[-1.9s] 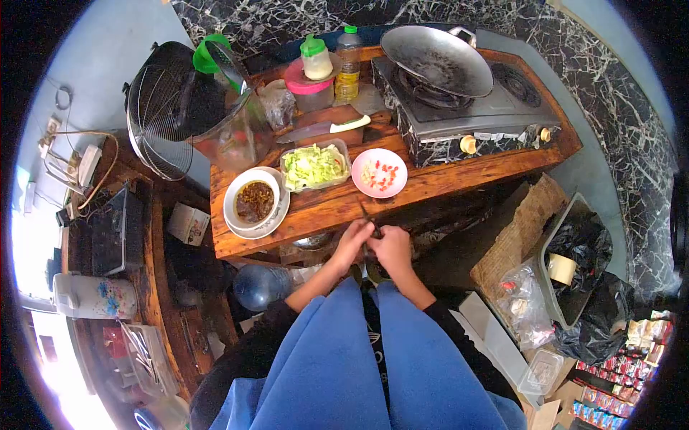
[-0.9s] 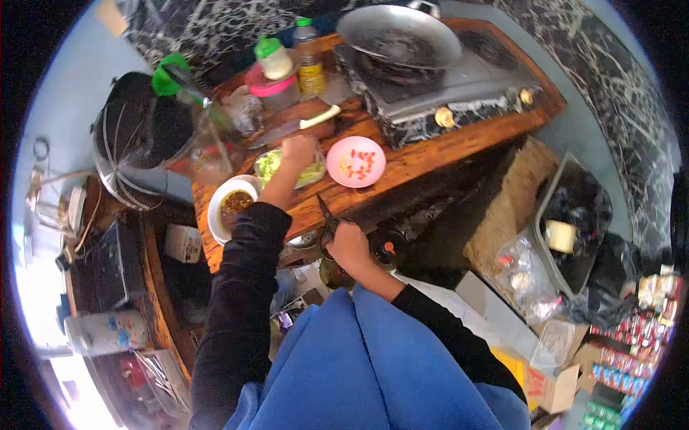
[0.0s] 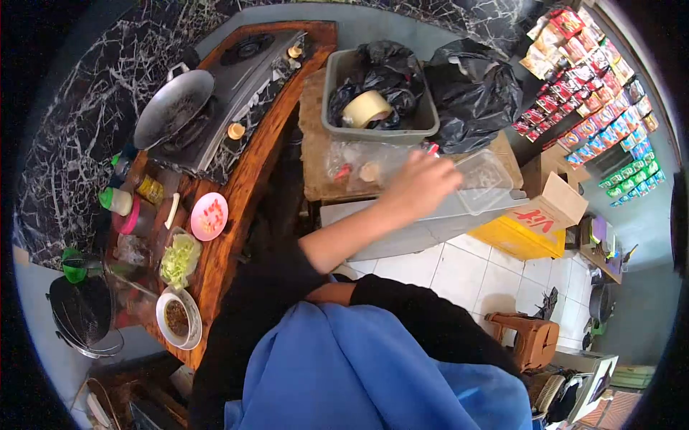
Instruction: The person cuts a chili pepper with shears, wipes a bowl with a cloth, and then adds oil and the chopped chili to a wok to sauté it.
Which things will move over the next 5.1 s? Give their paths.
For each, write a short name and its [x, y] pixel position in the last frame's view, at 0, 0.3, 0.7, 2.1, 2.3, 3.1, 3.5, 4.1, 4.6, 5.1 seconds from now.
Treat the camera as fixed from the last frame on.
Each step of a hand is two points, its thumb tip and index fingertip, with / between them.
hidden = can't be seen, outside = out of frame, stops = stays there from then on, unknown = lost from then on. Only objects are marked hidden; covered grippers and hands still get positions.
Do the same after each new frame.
metal spoon: hidden hidden hidden hidden hidden hidden hidden hidden outside [172, 303]
left hand: [451, 187]/[454, 183] [471, 188]/[472, 186] [222, 252]/[208, 242] [247, 410]/[249, 413] outside outside outside outside outside [227, 385]/[219, 386]
right hand: [270, 278]/[270, 268] [286, 274]/[285, 265] [239, 267]/[239, 262] [214, 357]/[209, 356] [242, 393]/[238, 394] outside outside outside outside [191, 299]/[187, 292]

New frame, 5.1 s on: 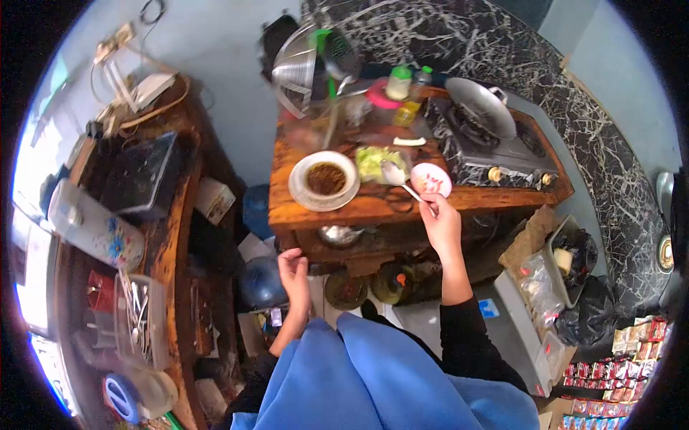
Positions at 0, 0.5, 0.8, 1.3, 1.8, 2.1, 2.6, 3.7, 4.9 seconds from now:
metal wok: [480, 107] [491, 108] [491, 113] [381, 236] [282, 279] [273, 271] [261, 248] [264, 243] [269, 248]
metal spoon: [405, 184] [540, 145] [557, 154] [489, 138] [333, 181] [333, 182] [331, 184] [293, 220] [323, 187]
left hand: [304, 258]/[297, 249] [477, 98]/[468, 109] [463, 112]/[465, 115] [302, 284]/[294, 264] [267, 344]/[256, 328] [271, 337]/[259, 321] [265, 306]/[254, 295] [273, 294]/[259, 288] [276, 300]/[261, 289]
right hand: [423, 204]/[426, 198] [542, 167]/[542, 168] [555, 177]/[554, 175] [504, 165]/[504, 157] [351, 184]/[350, 183] [351, 186]/[351, 184] [350, 186]/[349, 186] [325, 220]/[321, 217] [346, 191]/[345, 189]

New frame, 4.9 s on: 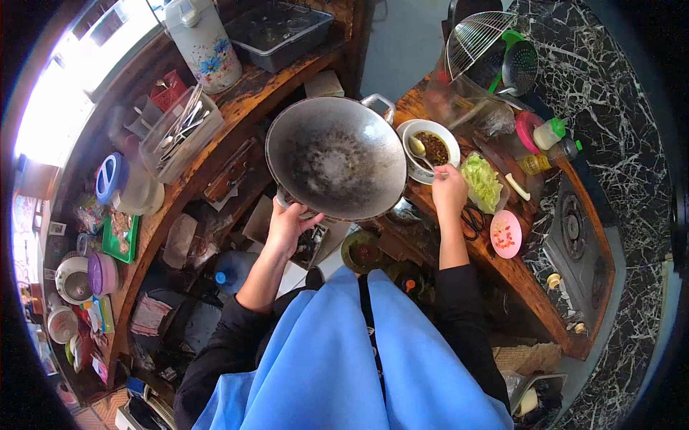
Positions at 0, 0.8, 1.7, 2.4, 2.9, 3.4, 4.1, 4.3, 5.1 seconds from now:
metal wok: [336, 158] [333, 159] [333, 160] [329, 162] [332, 161] [332, 162] [331, 162] [331, 161] [324, 166]
metal spoon: [423, 154] [412, 157] [404, 156] [360, 171] [434, 159] [439, 154] [434, 158] [434, 156] [343, 147]
left hand: [302, 204]/[300, 185] [302, 204]/[296, 187] [300, 206]/[299, 187] [292, 210]/[294, 191] [295, 208]/[293, 188] [297, 204]/[292, 188] [297, 204]/[292, 188] [297, 205]/[292, 190] [283, 214]/[289, 202]
right hand: [440, 174]/[439, 172] [427, 169]/[426, 168] [424, 173]/[424, 171] [387, 189]/[384, 181] [445, 176]/[445, 173] [451, 173]/[451, 171] [446, 176]/[446, 173] [449, 175]/[449, 171] [383, 180]/[373, 169]

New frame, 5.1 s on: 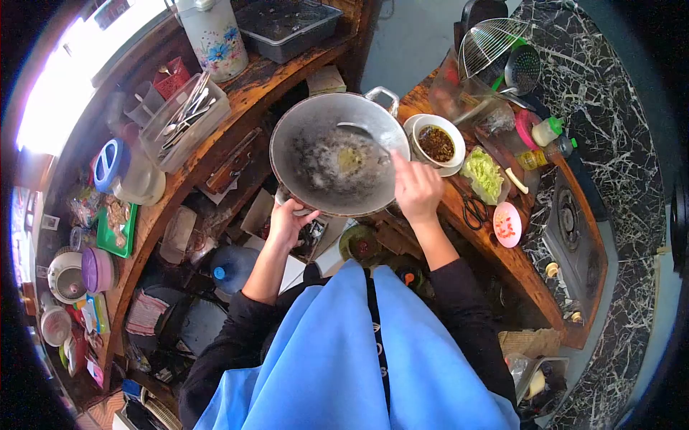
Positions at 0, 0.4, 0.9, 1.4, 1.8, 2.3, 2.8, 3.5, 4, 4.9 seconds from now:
metal wok: [340, 154] [332, 154] [354, 164] [463, 219] [578, 228] [591, 222] [586, 213] stops
metal spoon: [366, 134] [359, 159] [392, 176] [530, 261] [614, 261] [610, 250] [610, 247] [599, 257] [591, 253] [591, 218]
left hand: [298, 201]/[303, 190] [286, 214]/[288, 193] [280, 221]/[285, 190] [379, 225]/[399, 207] [551, 235]/[556, 219] [586, 214]/[583, 217] [580, 202]/[577, 205] [582, 190]/[574, 196] [585, 253]/[573, 258] [572, 223]/[571, 217]
right hand: [404, 167]/[396, 156] [397, 185]/[388, 172] [425, 222]/[422, 206] [530, 301]/[538, 290] [613, 281]/[614, 278] [606, 264]/[605, 265] [602, 264]/[601, 264] [587, 271]/[588, 269] [577, 260]/[578, 265] [549, 266]/[556, 271]

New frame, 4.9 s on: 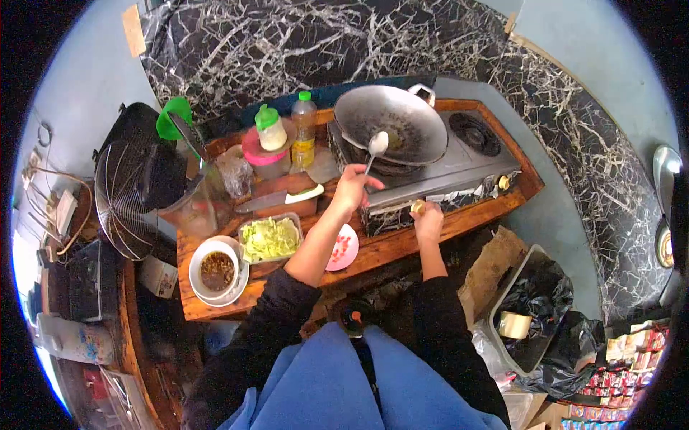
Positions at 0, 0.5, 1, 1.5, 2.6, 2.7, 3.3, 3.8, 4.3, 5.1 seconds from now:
metal spoon: [374, 152] [381, 140] [415, 151] [431, 140] [416, 161] [399, 163] [277, 223] stops
metal spatula: [200, 154] [200, 154] [200, 154] [200, 154] [200, 154] [200, 154] [200, 154] [206, 163] [263, 93] [428, 154]
left hand: [367, 177]/[365, 168] [375, 159]/[372, 151] [416, 171]/[411, 169] [365, 140]/[334, 148] [311, 288]/[304, 267] [286, 306]/[278, 288] [243, 338]/[237, 324] [221, 331]/[215, 320] [219, 194]/[208, 174] [352, 256]/[356, 238]
right hand: [413, 213]/[424, 207] [421, 212]/[422, 201] [420, 172]/[412, 182] [426, 160]/[423, 169] [426, 189]/[422, 183] [411, 191]/[404, 191] [292, 225]/[306, 226] [190, 169]/[187, 165] [161, 58]/[154, 27] [456, 164]/[454, 158]

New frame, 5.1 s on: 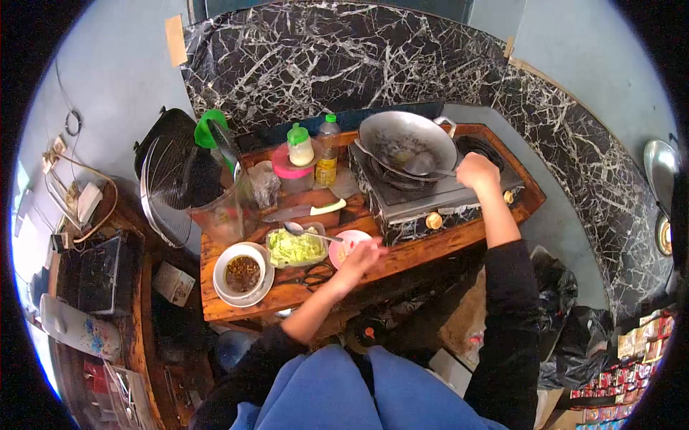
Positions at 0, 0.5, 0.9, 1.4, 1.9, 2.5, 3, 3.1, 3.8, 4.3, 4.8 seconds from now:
metal spatula: [439, 170] [416, 150] [441, 161] [452, 137] [457, 159] [410, 149] [447, 169] [456, 164] [453, 160] [448, 133] [452, 149]
left hand: [377, 252]/[380, 238] [341, 266]/[346, 260] [347, 262]/[352, 256] [332, 268]/[334, 275] [339, 273]/[341, 275] [341, 274]/[342, 276] [342, 272]/[344, 273] [343, 272]/[344, 274] [334, 276]/[335, 276] [333, 277]/[334, 277] [328, 282]/[330, 281]
right hand: [464, 173]/[462, 169] [433, 167]/[433, 165] [465, 170]/[470, 174] [471, 151]/[472, 157] [479, 166]/[484, 169] [424, 165]/[424, 165] [486, 176]/[488, 182] [485, 170]/[488, 177] [483, 171]/[484, 174] [473, 156]/[475, 156] [478, 168]/[479, 172]

